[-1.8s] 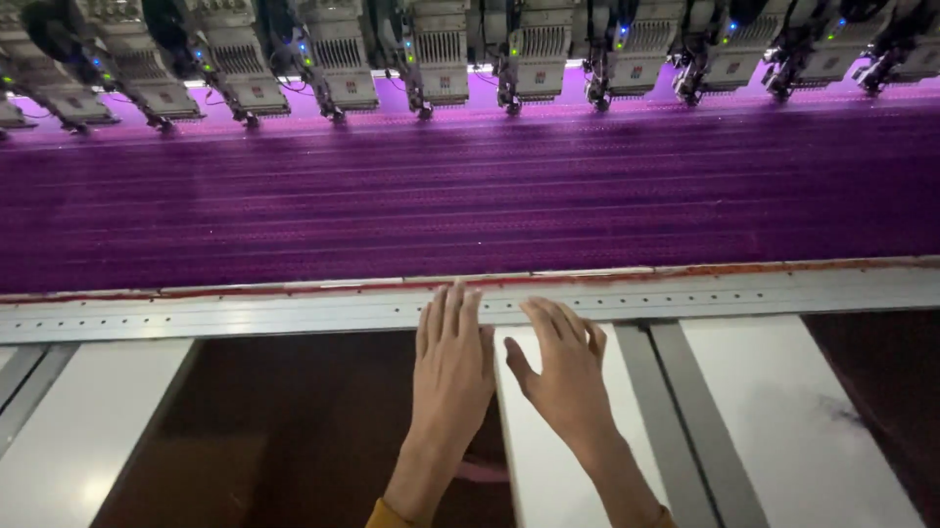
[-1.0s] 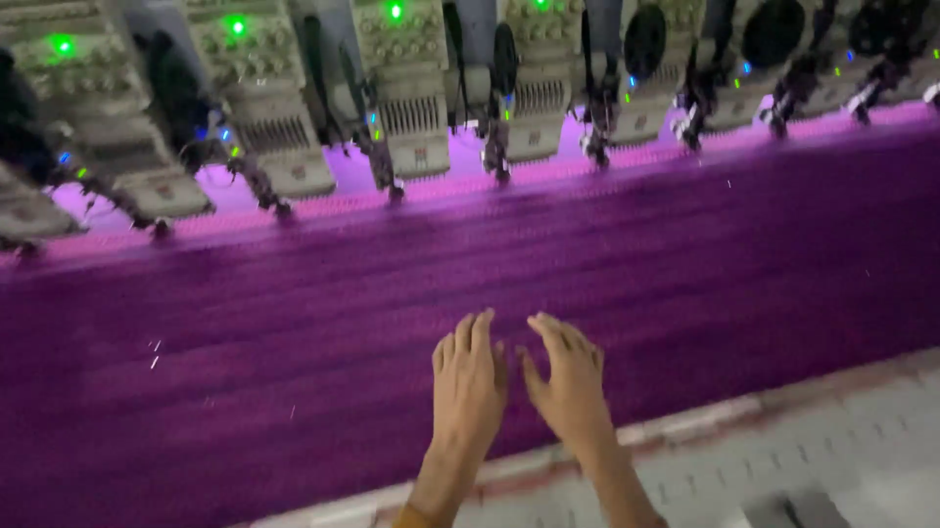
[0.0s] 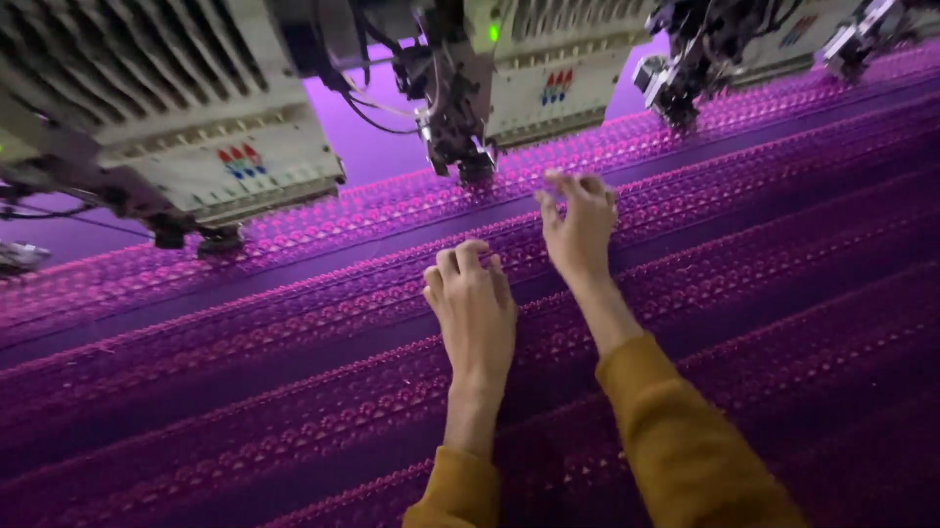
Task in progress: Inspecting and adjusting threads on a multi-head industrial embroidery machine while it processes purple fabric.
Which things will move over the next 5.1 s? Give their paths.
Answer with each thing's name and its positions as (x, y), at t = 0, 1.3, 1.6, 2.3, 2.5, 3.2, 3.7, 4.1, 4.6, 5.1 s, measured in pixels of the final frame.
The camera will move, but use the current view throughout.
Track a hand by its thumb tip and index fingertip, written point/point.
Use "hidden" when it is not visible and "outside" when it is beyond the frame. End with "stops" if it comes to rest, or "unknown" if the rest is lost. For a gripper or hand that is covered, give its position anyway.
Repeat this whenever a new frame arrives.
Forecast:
thin pink embroidery thread: hidden (505, 199) (500, 157) (487, 160) (467, 204) hidden hidden hidden hidden hidden
thin pink embroidery thread: hidden hidden hidden hidden hidden (462, 192) (440, 201) (406, 228) (388, 209) (390, 216)
left hand: (490, 269)/(485, 258) (503, 201)/(508, 200) (506, 202)/(520, 206) (475, 195)/(483, 205) (465, 212)/(478, 223) (410, 215)/(421, 227) (402, 214)/(415, 224) (376, 224)/(394, 234) (362, 235)/(382, 246) (362, 238)/(383, 247)
right hand: (539, 196)/(545, 184) (511, 211)/(504, 216) (497, 111)/(489, 118) (490, 131)/(489, 133) (464, 193)/(457, 184) (471, 194)/(463, 192) (472, 182)/(467, 182) (431, 230)/(424, 230) (398, 182)/(419, 179) (403, 192)/(411, 186)

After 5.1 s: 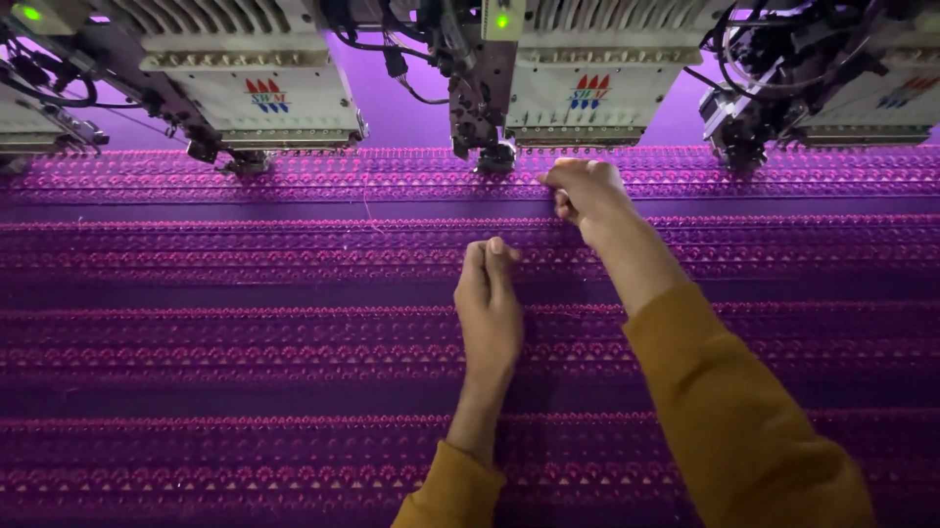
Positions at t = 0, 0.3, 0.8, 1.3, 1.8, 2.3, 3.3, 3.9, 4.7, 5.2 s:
thin pink embroidery thread: hidden hidden hidden hidden (545, 188) (519, 215) (457, 195) (453, 198) (473, 222) (463, 201)
left hand: (494, 243)/(516, 260) (495, 242)/(517, 262) (404, 292)/(420, 299) (450, 237)/(462, 247) (458, 212)/(470, 228) (450, 215)/(466, 231) (409, 222)/(428, 239) (405, 226)/(421, 244) (463, 296)/(490, 273) (437, 289)/(459, 274)
right hand: (547, 176)/(558, 169) (553, 165)/(550, 157) (446, 225)/(446, 220) (563, 220)/(564, 221) (617, 150)/(606, 171) (580, 217)/(567, 211) (491, 166)/(499, 165) (477, 180)/(480, 189) (477, 174)/(470, 184) (474, 141)/(477, 148)

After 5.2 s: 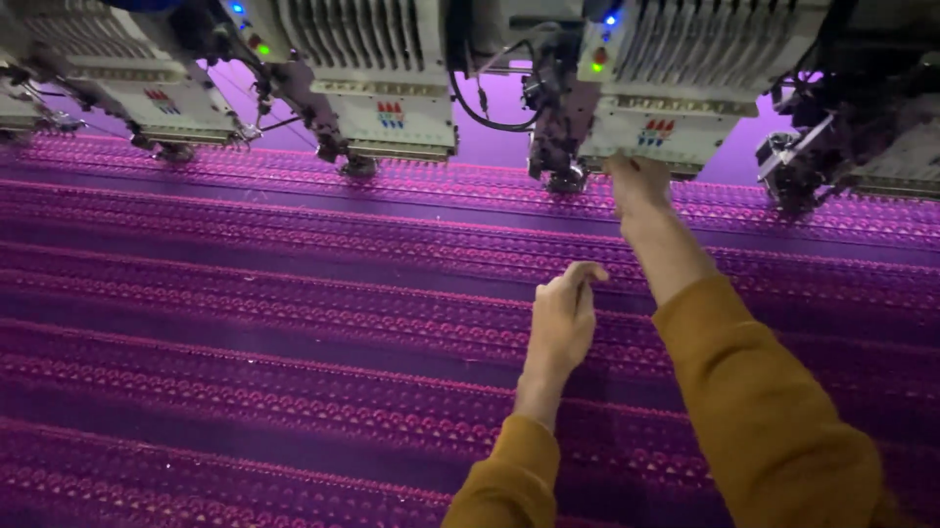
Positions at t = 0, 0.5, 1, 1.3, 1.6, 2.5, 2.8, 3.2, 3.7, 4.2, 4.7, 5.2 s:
loose tangle of pink thread: hidden hidden hidden hidden hidden (516, 169) (519, 174) (521, 177) (531, 171) (526, 173) (533, 185) (531, 173)
left hand: (585, 282)/(606, 272) (419, 302)/(437, 285) (349, 262)/(358, 253) (394, 246)/(401, 249) (493, 188)/(498, 195) (512, 177)/(509, 176) (513, 172)/(512, 177) (517, 180)/(510, 176) (525, 176)/(525, 181) (524, 177)/(523, 178) (530, 179)/(519, 186) (523, 175)/(525, 179)
right hand: (613, 163)/(613, 169) (496, 271)/(491, 249) (392, 219)/(410, 192) (452, 265)/(445, 261) (512, 255)/(503, 248) (529, 246)/(521, 238) (529, 244)/(518, 237) (543, 232)/(538, 226) (548, 234)/(552, 225) stops

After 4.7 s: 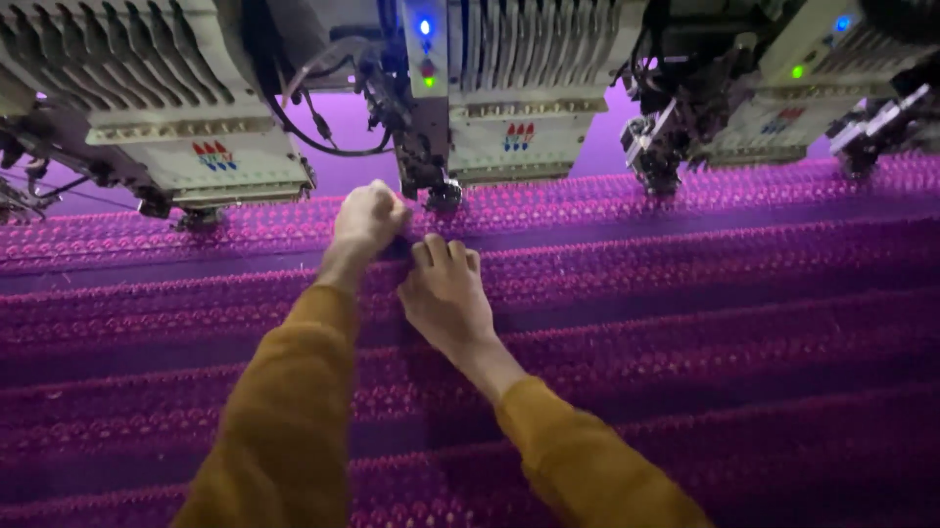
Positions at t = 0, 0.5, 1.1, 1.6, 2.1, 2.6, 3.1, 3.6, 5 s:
loose tangle of pink thread: (407, 213) (403, 200) (405, 212) (396, 225) (381, 197) (385, 203) (396, 205) (397, 205) (592, 293)
left hand: (402, 207)/(392, 216) (394, 204)/(397, 207) (406, 214)/(394, 217) (387, 231)/(382, 227) (379, 186)/(375, 191) (386, 208)/(390, 215) (392, 210)/(396, 218) (394, 209)/(395, 218) (576, 300)/(599, 320)
right hand: (416, 277)/(425, 265) (422, 276)/(428, 257) (419, 277)/(429, 259) (417, 280)/(426, 259) (421, 276)/(425, 251) (554, 200)/(554, 195) (553, 194)/(561, 195) (609, 203)/(599, 203) (614, 287)/(597, 292)

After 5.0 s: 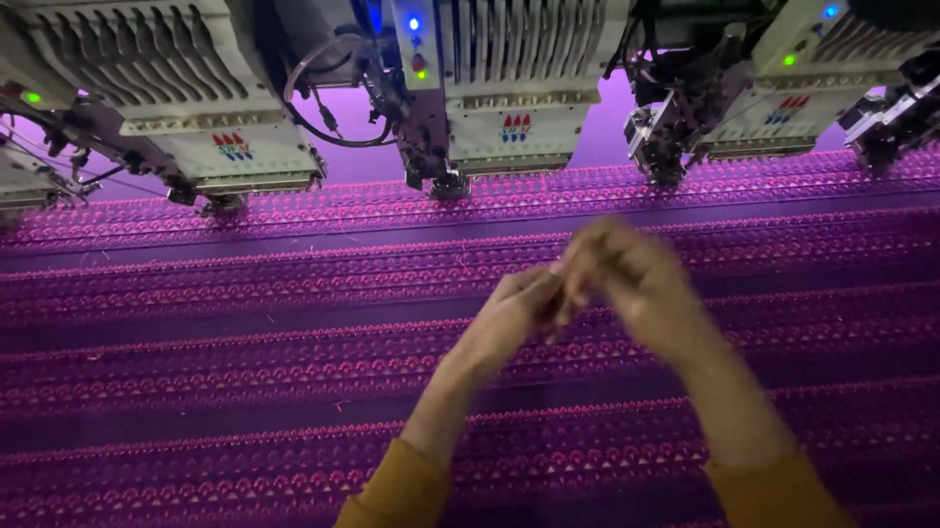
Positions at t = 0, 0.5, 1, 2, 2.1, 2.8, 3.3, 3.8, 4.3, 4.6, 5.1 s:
loose tangle of pink thread: (558, 273) (485, 321) (371, 288) (355, 294) (348, 289) hidden hidden hidden (428, 260) (398, 240) (439, 261)
left hand: (545, 280)/(567, 300) (487, 281)/(489, 302) (328, 249)/(341, 266) (331, 206)/(326, 199) (330, 215)/(317, 199) (516, 316)/(476, 261) (478, 338)/(435, 273) (496, 300)/(450, 244) (523, 344)/(478, 277) (488, 296)/(428, 247) (444, 280)/(434, 256)
right hand: (577, 266)/(560, 271) (486, 354)/(471, 351) (434, 309)/(419, 311) (368, 299)/(362, 291) (367, 295)/(360, 290) (535, 286)/(532, 284) (517, 292)/(519, 294) (545, 290)/(548, 288) (555, 300)/(556, 293) (538, 302)/(534, 301) (535, 303)/(535, 305)

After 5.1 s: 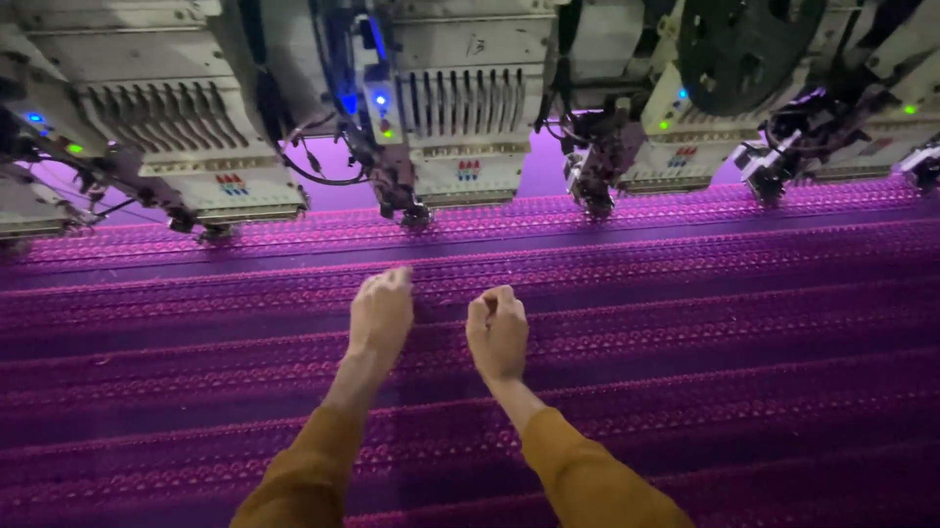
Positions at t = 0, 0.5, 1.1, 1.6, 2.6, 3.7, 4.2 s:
left hand: (413, 290)/(405, 270) (451, 288)/(446, 295) (459, 316)/(461, 300) (532, 313)/(536, 304) (581, 279)/(579, 273) stops
right hand: (482, 307)/(482, 309) (512, 321)/(510, 319) (565, 349)/(566, 342) (576, 324)/(569, 315) (586, 241)/(592, 241) (609, 227)/(607, 228) (603, 237)/(599, 235)

